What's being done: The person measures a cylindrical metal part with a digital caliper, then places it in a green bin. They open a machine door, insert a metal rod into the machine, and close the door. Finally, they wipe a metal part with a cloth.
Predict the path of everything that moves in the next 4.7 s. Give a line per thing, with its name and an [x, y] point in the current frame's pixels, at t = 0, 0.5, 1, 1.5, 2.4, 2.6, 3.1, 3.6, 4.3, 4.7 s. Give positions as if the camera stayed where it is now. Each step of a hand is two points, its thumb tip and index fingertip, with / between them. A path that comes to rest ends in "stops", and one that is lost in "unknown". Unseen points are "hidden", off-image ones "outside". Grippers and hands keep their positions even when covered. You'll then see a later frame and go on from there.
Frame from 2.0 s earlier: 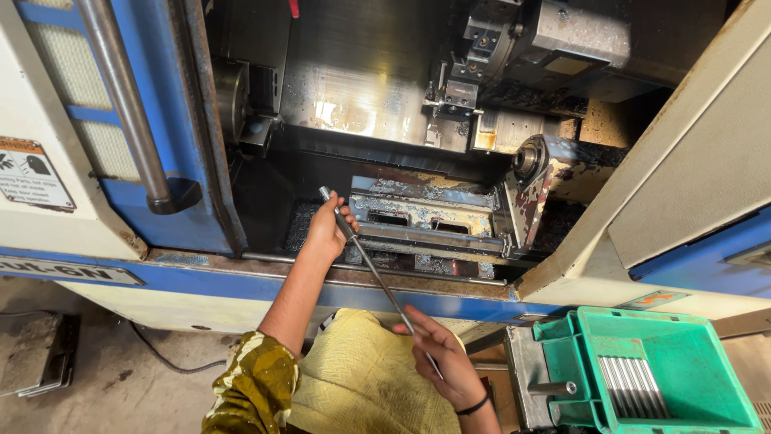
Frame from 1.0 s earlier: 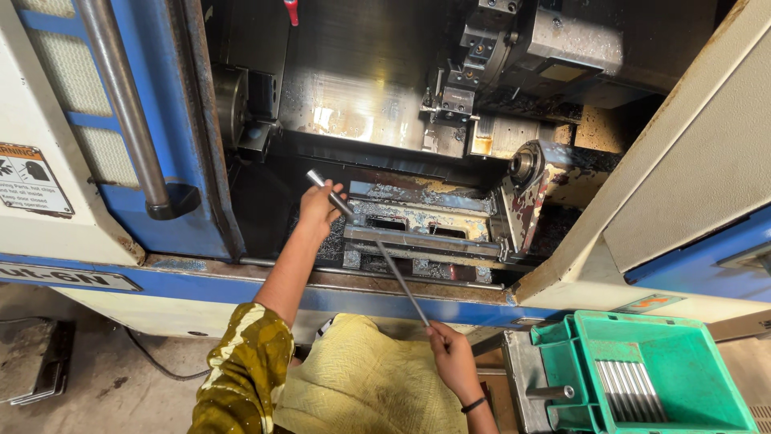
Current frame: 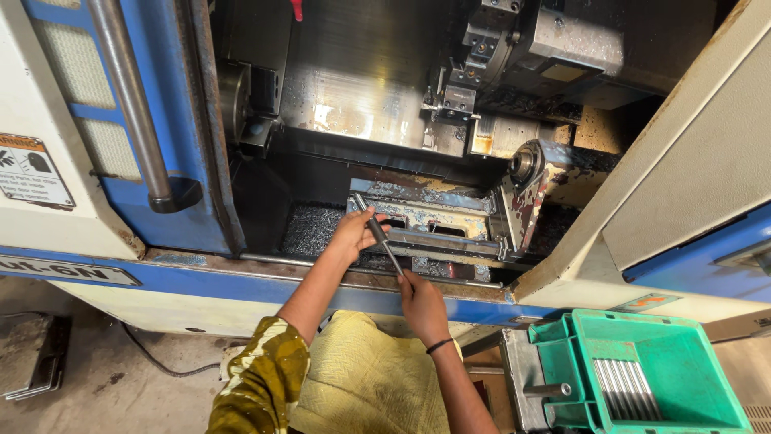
shiny machined metal tube: [369, 217] [331, 197] [350, 205] [343, 191] [376, 202] [382, 187] [390, 193] [400, 210] [439, 256] [496, 366]
long thin metal rod: [393, 259] [386, 262] [385, 261] [422, 275] [430, 273] [458, 267] [447, 278] [448, 270] [469, 289] outside
left hand: [367, 206]/[372, 213] [329, 185]/[335, 192] [354, 194]/[353, 202] [352, 190]/[346, 185] [385, 209]/[382, 194] [389, 190]/[388, 180] [402, 202]/[400, 192] [406, 217]/[402, 206] [440, 247]/[442, 248] [502, 357]/[500, 360]
right hand: [401, 278]/[400, 278] [415, 310]/[419, 299] [404, 292]/[406, 282] [442, 318]/[445, 312] [449, 315]/[449, 312] [462, 309]/[456, 312] [458, 305]/[454, 316] [460, 317]/[455, 328] [472, 346]/[465, 351] outside

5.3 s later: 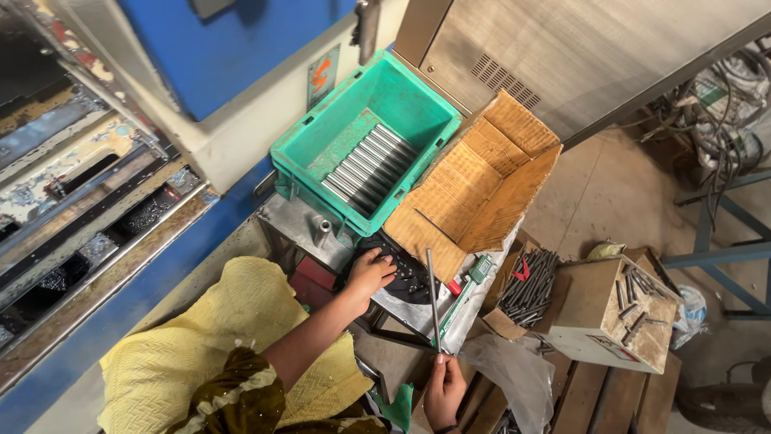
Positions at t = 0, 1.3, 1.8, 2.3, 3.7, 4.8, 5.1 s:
dark metal tube blank: [322, 231] [322, 231] [319, 247] outside outside outside outside
left hand: [389, 256]/[382, 248] [301, 259]/[310, 249] [135, 296]/[155, 280] outside unknown
right hand: [441, 357]/[432, 362] [387, 291]/[402, 269] [298, 244]/[313, 236] outside outside outside outside

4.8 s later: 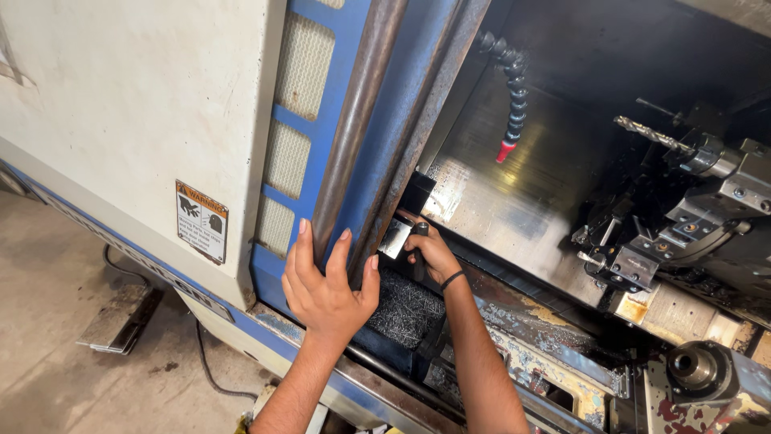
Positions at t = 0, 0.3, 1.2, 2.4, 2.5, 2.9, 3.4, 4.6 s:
dark metal tube blank: [419, 251] [418, 244] [417, 251] [414, 252] [415, 256] [461, 256] [455, 235] [431, 225]
right hand: [408, 242]/[402, 215] [407, 243]/[404, 214] [405, 244]/[399, 212] [404, 242]/[397, 215] [408, 245]/[402, 216] [443, 253]/[451, 246] [443, 233]/[450, 226] [446, 232]/[440, 235]

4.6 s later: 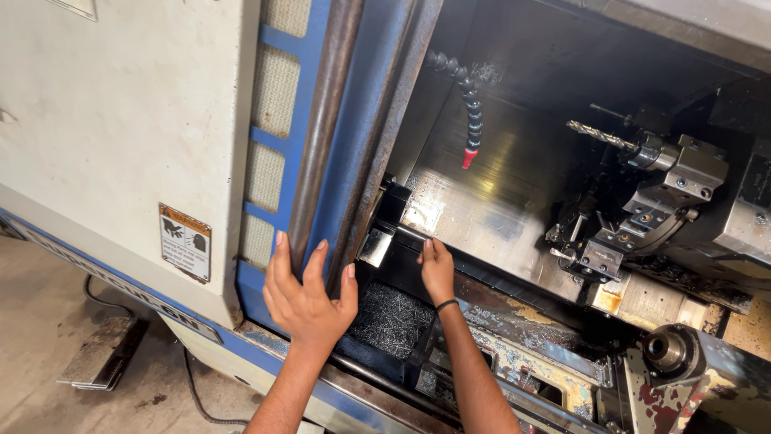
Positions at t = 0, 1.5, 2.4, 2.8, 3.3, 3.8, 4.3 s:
blue sliding machine door: [316, 163] [332, 171] [468, 226] [542, 241] [540, 394] stops
left hand: [345, 260]/[319, 240] [370, 290]/[352, 265] outside outside outside outside outside
right hand: [427, 239]/[422, 243] [434, 275]/[448, 274] outside outside outside outside outside

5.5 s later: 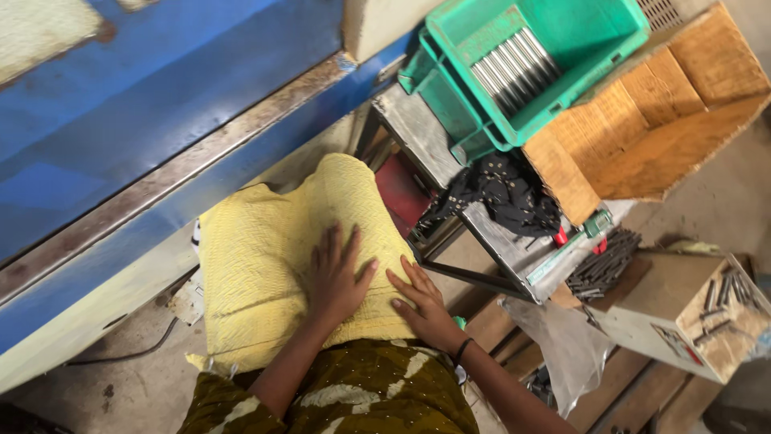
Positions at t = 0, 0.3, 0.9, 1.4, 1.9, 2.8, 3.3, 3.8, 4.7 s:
shiny machined metal tube: hidden hidden hidden hidden hidden [338, 226] [382, 286] [420, 243] [300, 261]
black dotted cloth: [500, 193] [500, 193] [486, 184] [482, 186] [478, 193] [365, 280] [364, 306] [416, 266] [310, 280]
left hand: [375, 262]/[354, 224] [384, 282]/[349, 245] [436, 218]/[454, 210] [417, 215]/[439, 217] [417, 217]/[438, 218] [362, 252]/[374, 244] [383, 351]/[391, 292] [462, 298]/[464, 254] [316, 283]/[302, 265]
right hand: [394, 305]/[390, 276] [400, 279]/[417, 291] [499, 188]/[527, 177] [496, 188]/[524, 188] [498, 181]/[517, 192] [429, 264]/[420, 210] [362, 338]/[355, 291] [411, 274]/[429, 250] [306, 291]/[306, 257]

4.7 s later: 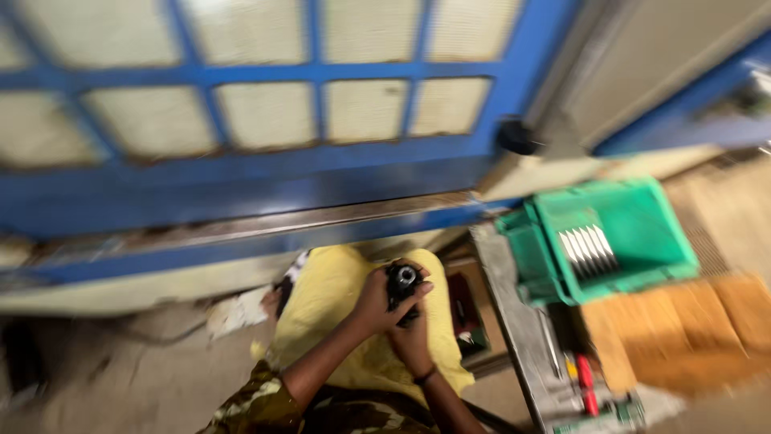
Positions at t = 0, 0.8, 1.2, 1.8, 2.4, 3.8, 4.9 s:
shiny machined metal tube: [406, 278] [384, 267] hidden hidden hidden hidden hidden
black dotted cloth: [404, 297] [407, 318] [389, 328] [387, 331] [378, 334] [402, 340] [398, 319]
left hand: [427, 288]/[422, 273] [364, 258]/[407, 263] [416, 322]/[412, 308] [414, 349]/[410, 322] [412, 333]/[392, 284] [420, 329]/[437, 354] [417, 328]/[414, 319]
right hand: [385, 310]/[397, 285] [459, 286]/[441, 271] [411, 281]/[411, 270] [392, 293]/[389, 274] [393, 295]/[402, 293] [437, 267]/[428, 239] [450, 250]/[432, 288]

